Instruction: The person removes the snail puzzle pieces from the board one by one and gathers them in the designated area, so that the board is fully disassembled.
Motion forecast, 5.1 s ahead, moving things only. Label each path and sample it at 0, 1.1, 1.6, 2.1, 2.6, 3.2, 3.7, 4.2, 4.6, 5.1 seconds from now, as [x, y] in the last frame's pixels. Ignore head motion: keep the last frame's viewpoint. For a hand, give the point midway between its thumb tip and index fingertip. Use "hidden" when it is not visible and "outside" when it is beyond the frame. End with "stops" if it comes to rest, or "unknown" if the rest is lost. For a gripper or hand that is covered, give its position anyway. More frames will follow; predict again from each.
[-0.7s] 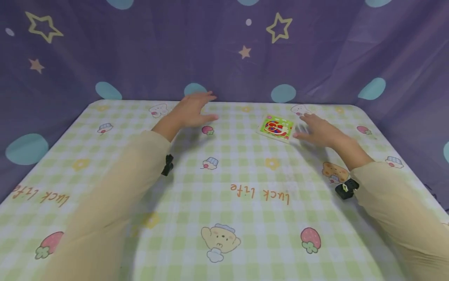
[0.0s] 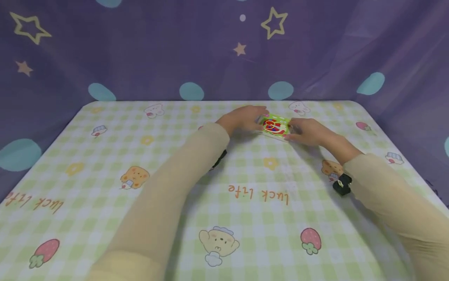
wooden snail puzzle board: [274, 126] [273, 129] [270, 134] [262, 141] [253, 152] [241, 161] [233, 167] stops
left hand: [261, 120] [257, 130] [255, 138] [247, 146] [237, 157] [224, 169] [216, 176] [215, 176] [215, 176] [213, 171]
right hand: [281, 132] [279, 134] [276, 139] [270, 146] [261, 155] [249, 165] [242, 170] stops

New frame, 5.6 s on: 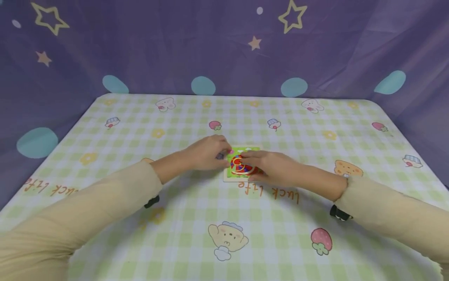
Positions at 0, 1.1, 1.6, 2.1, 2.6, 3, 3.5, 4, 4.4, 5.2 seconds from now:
green puzzle piece with pink flower: [231, 153] [232, 153] [232, 153] [233, 153] [233, 151] [233, 151] [233, 151] [225, 145] [202, 137] [174, 145]
left hand: [225, 158] [228, 151] [228, 150] [228, 149] [227, 148] [228, 147] [230, 147] [220, 141] [194, 133] [167, 139]

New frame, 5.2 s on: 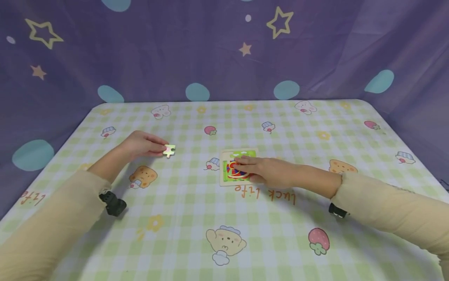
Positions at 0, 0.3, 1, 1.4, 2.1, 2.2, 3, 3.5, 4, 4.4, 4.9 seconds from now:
green puzzle piece with red tab: [239, 155] [239, 155] [239, 155] [239, 155] [239, 155] [239, 155] [239, 155] [238, 155] [240, 154] [239, 153] [225, 149]
left hand: [162, 145] [159, 145] [161, 148] [160, 149] [174, 142] [182, 143] [229, 156] [230, 153] [232, 152] [233, 151] [218, 145]

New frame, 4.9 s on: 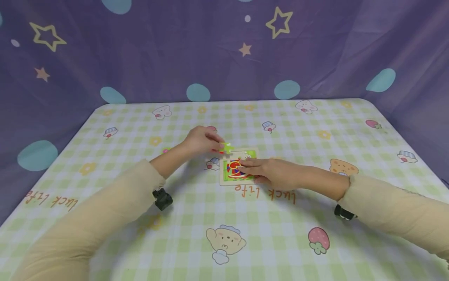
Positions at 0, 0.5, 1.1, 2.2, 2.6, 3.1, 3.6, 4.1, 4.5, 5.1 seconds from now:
green puzzle piece with red tab: [225, 149] [197, 147] [189, 149] stops
left hand: [218, 145] [190, 143] [181, 146] [179, 147] [180, 147] [184, 144] [221, 146] [243, 155] [244, 154] [242, 151]

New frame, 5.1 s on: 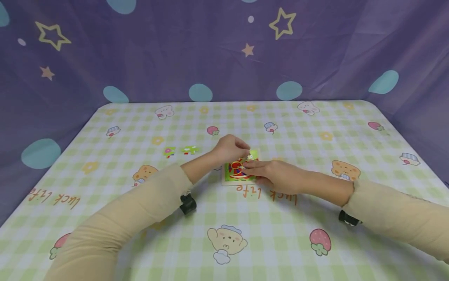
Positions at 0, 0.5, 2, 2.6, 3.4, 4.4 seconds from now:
green corner puzzle piece with cloud: [253, 155] [254, 154] [237, 146] [220, 147] [211, 149] [210, 150]
left hand: [244, 151] [246, 149] [228, 142] [211, 143] [203, 145] [203, 146]

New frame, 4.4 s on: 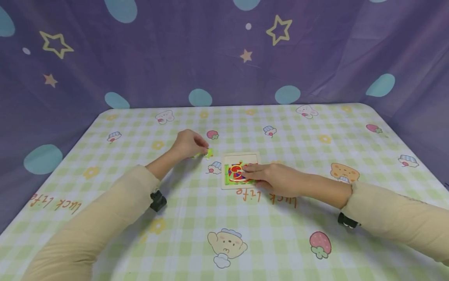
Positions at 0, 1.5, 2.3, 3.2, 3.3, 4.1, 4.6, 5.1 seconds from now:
red and green puzzle piece: [232, 169] [233, 169] [232, 168] [232, 168] [232, 168] [233, 168] [231, 159] [215, 155]
left hand: [203, 149] [225, 168] [224, 167] [222, 166] [222, 166] [222, 166] [221, 155] [205, 150]

